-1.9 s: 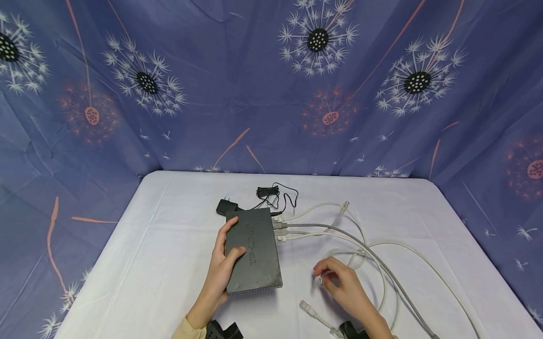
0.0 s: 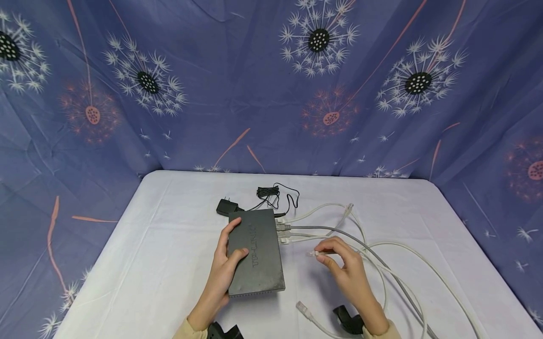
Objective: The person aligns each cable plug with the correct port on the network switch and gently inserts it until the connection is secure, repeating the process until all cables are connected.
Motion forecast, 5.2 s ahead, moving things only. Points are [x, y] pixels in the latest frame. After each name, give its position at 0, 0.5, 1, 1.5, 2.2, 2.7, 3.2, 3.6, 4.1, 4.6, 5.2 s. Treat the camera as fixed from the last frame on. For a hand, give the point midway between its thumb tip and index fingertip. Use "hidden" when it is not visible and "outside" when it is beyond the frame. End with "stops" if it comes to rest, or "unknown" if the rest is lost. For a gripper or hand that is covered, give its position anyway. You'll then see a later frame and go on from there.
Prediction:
white ethernet cable: [411, 291] [407, 288] [404, 286] [382, 280] [383, 281] [381, 282] [381, 277] stops
right hand: [321, 256] [308, 250] [303, 250] [299, 252] [297, 251] [295, 250] [295, 246] [294, 246] [293, 245] [295, 246] [318, 242]

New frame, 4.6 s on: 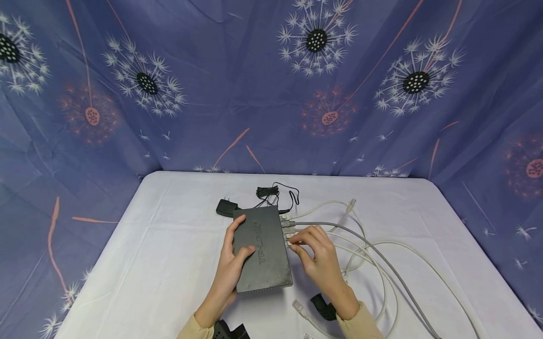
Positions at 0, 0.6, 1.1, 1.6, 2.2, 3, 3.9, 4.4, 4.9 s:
white ethernet cable: [422, 257] [422, 257] [422, 257] [422, 257] [422, 257] [420, 255] [422, 261] [420, 266] [415, 277]
right hand: [295, 245] [317, 241] [335, 252] [344, 262] [344, 271] [346, 278] [340, 274] [335, 271] [329, 263]

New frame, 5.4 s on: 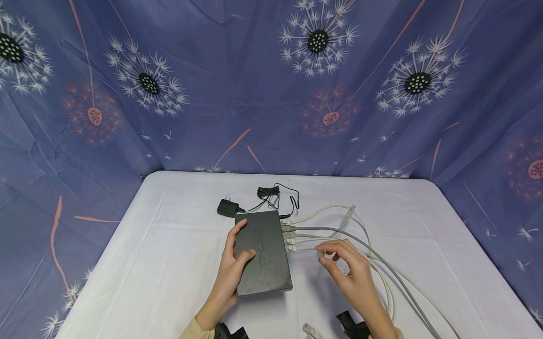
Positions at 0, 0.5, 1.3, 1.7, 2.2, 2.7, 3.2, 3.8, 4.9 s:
white ethernet cable: [412, 283] [410, 283] [404, 282] [403, 284] [402, 282] [399, 281] [398, 281] [398, 281] [393, 279]
right hand: [324, 257] [317, 253] [307, 259] [302, 260] [300, 262] [301, 263] [299, 263] [300, 263] [322, 248]

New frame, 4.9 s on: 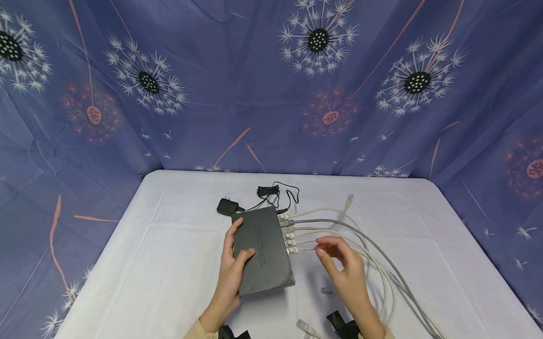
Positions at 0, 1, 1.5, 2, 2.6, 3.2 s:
dark gray network switch: [262, 250] [263, 252] [268, 253] [272, 255] [271, 252] [270, 250]
white ethernet cable: [394, 278] [383, 247] stops
left hand: [252, 235] [254, 240] [254, 242] [242, 241] [246, 243] [248, 241]
right hand: [322, 247] [301, 263] [303, 262] [309, 260] [306, 254] [304, 253]

